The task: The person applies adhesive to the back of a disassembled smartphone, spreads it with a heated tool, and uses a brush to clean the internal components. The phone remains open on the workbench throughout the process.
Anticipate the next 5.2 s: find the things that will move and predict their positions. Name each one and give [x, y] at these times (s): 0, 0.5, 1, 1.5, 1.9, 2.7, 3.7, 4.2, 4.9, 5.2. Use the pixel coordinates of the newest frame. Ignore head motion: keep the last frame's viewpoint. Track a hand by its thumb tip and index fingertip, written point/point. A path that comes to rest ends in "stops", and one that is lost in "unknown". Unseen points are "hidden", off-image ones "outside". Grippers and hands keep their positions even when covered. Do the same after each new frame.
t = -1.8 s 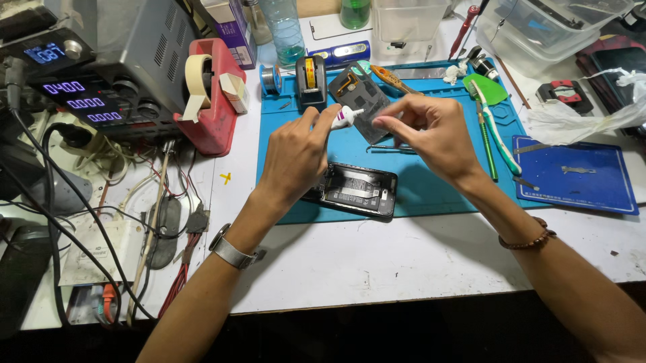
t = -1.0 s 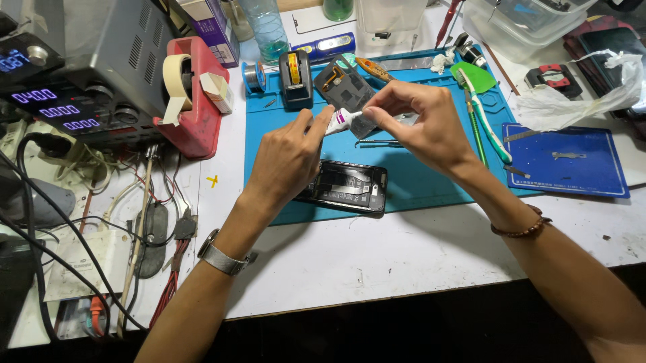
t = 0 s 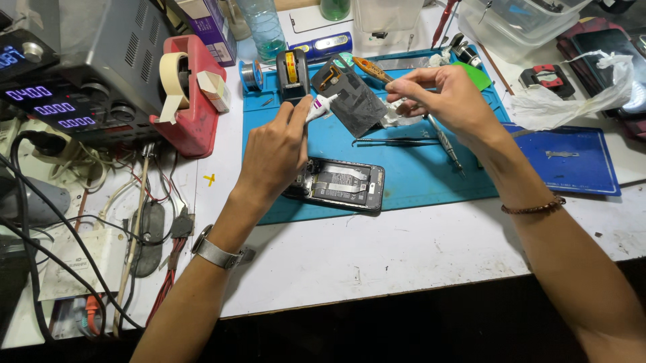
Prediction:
purple and white glue tube: [317, 108] [303, 122] [327, 126] [336, 119] [350, 120] [379, 97] [354, 183] [357, 138] [376, 104] [372, 114]
opened black smartphone: [337, 184] [337, 184] [337, 184] [337, 184] [337, 184] [335, 154] [349, 189] [341, 187] [337, 183] [336, 180]
left hand: [295, 130]/[309, 94] [302, 119]/[318, 96] [326, 118]/[325, 107] [318, 117]/[330, 124] [318, 182]/[320, 123] [306, 109]/[340, 118] [327, 128]/[361, 138] [322, 125]/[359, 136] [322, 125]/[360, 132] [320, 121]/[359, 129]
right hand: [392, 86]/[386, 92] [402, 75]/[425, 107] [348, 148]/[341, 145] [356, 123]/[361, 102] [357, 125]/[351, 119] [380, 96]/[380, 95] [349, 190]/[340, 185] [367, 124]/[358, 129] [391, 121]/[383, 137] [384, 116]/[364, 131]

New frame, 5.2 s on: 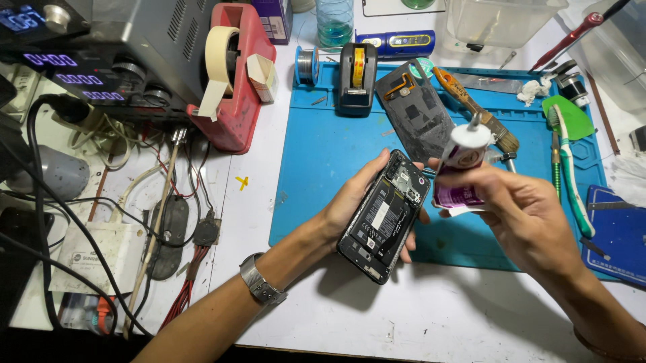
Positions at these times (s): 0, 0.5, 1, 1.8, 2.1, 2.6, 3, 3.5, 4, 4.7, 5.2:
purple and white glue tube: [462, 169] [481, 174] [480, 182] [465, 166] [462, 180] [440, 237] [438, 239] [475, 171] [427, 198] stops
opened black smartphone: [385, 216] [386, 217] [385, 217] [373, 203] [375, 204] [381, 211] [383, 211] [360, 179] stops
blue electric glue removal tool: [396, 43] [396, 43] [396, 43] [396, 43] [396, 43] [396, 43] [396, 43] [396, 43] [396, 43] [382, 42] [411, 11]
left hand: [387, 152]/[431, 170] [388, 151]/[432, 170] [387, 151]/[429, 170] [372, 140]/[414, 156] [372, 139]/[414, 154] [377, 143]/[416, 165] [377, 145]/[415, 164] [345, 123]/[383, 118] [339, 122]/[376, 109] [347, 126]/[378, 108] [342, 123]/[392, 146]
right hand: [483, 182]/[443, 184] [460, 194]/[457, 182] [473, 182]/[457, 185] [527, 242]/[455, 179] [466, 209]/[487, 211] [430, 247]/[440, 242] [425, 243]/[412, 228] [461, 175]/[458, 179] [460, 170]/[462, 141] [393, 49]/[379, 23] [428, 40]/outside

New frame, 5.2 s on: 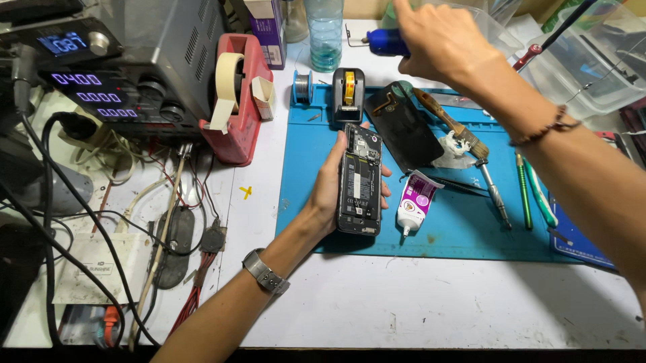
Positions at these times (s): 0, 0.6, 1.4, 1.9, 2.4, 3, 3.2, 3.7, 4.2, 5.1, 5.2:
blue electric glue removal tool: [394, 42] [456, 208] [444, 235] stops
left hand: [342, 132]/[385, 152] [344, 137]/[374, 121] [347, 141]/[376, 126] [346, 141]/[378, 127] [346, 141]/[377, 126] [346, 141]/[375, 125] [342, 142]/[373, 126] [340, 142]/[371, 125] [336, 142]/[363, 123] stops
right hand: [409, 65]/[406, 14] [445, 229]/[437, 193] [434, 249]/[432, 219] stops

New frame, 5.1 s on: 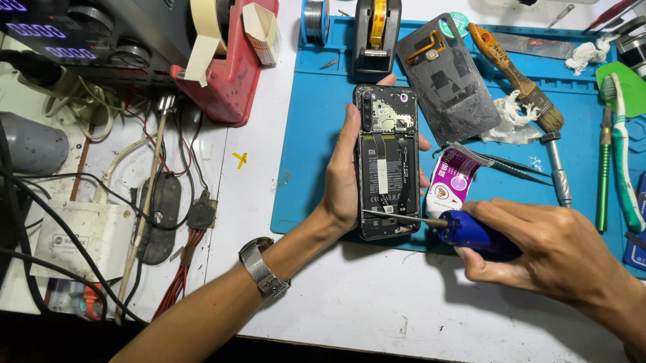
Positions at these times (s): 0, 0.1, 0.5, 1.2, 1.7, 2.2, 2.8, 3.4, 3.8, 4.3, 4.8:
opened black smartphone: [388, 162] [389, 163] [388, 162] [395, 158] [405, 157] [418, 171] [381, 147] [386, 153] [377, 140] [380, 142] [382, 145]
blue electric glue removal tool: [478, 234] [480, 234] [479, 235] [497, 241] [513, 241] [482, 236] [537, 160] outside [523, 207] [521, 223] [541, 212]
left hand: [349, 106]/[392, 77] [350, 105]/[394, 78] [350, 107]/[393, 78] [371, 146]/[339, 84] [426, 192]/[356, 112] [446, 234]/[401, 133] [347, 106]/[349, 47] [349, 99]/[421, 122] [332, 85]/[414, 108] [349, 83]/[419, 125] [353, 85]/[424, 126]
right hand: [463, 255]/[468, 217] [465, 255]/[467, 214] [462, 256]/[465, 219] [435, 246]/[481, 234] [446, 237]/[490, 219] [440, 253]/[440, 238] [487, 181]/[512, 139] [606, 116]/outside [503, 240]/[492, 191] [502, 247]/[488, 203] [519, 240]/[505, 191]

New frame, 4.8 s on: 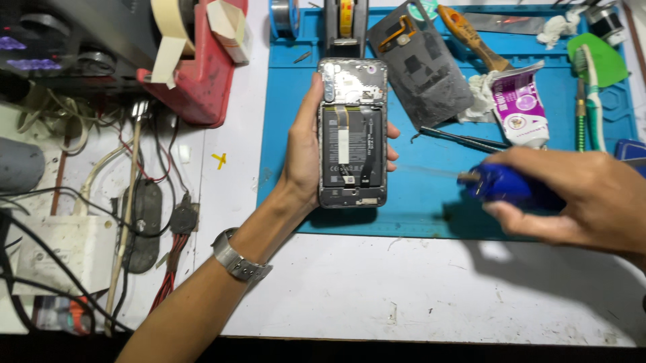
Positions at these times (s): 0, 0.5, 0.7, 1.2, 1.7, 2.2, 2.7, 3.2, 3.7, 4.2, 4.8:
opened black smartphone: [352, 133] [359, 139] [360, 139] [369, 137] [389, 144] [412, 224] [401, 263] [395, 241] [401, 237] [398, 244] [395, 245]
blue electric glue removal tool: [517, 188] [612, 83] [577, 96] [575, 111] stops
green-handled scraper knife: [580, 121] [580, 121] [580, 121] [580, 121] outside outside [607, 223] [486, 168] [482, 165] [479, 167] [473, 169]
left hand: [317, 75]/[392, 111] [339, 81]/[395, 113] [345, 89]/[393, 116] [375, 173]/[383, 113] [394, 180]/[363, 50] [402, 227]/[442, 227] [396, 265]/[423, 253] [397, 253]/[423, 242] stops
right hand: [497, 217]/[481, 170] [587, 100]/[643, 59] [554, 113]/[594, 78] [586, 181]/[602, 150] [579, 184]/[609, 167] outside [516, 208]/[540, 195] [468, 236]/[460, 216] [462, 235]/[458, 218] [462, 230]/[471, 228] [455, 227]/[464, 225]

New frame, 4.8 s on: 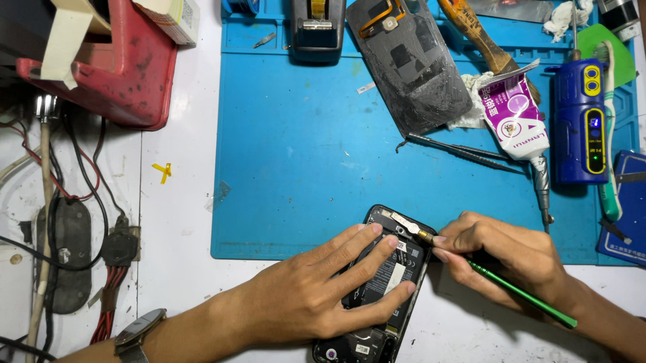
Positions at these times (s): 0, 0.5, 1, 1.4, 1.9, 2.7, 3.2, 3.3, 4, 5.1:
green-handled scraper knife: [495, 277] [504, 277] [512, 276] [498, 283] [501, 285] [490, 282] [494, 276] [488, 274] [495, 271] [479, 262]
right hand: [443, 257]/[453, 254] [447, 253]/[461, 253] [453, 250]/[470, 254] [444, 259]/[454, 254] [444, 262]/[453, 256] [433, 261]/[442, 253] [435, 255]/[450, 253] [431, 257]/[442, 250] [433, 252]/[447, 250] [424, 257]/[427, 240]

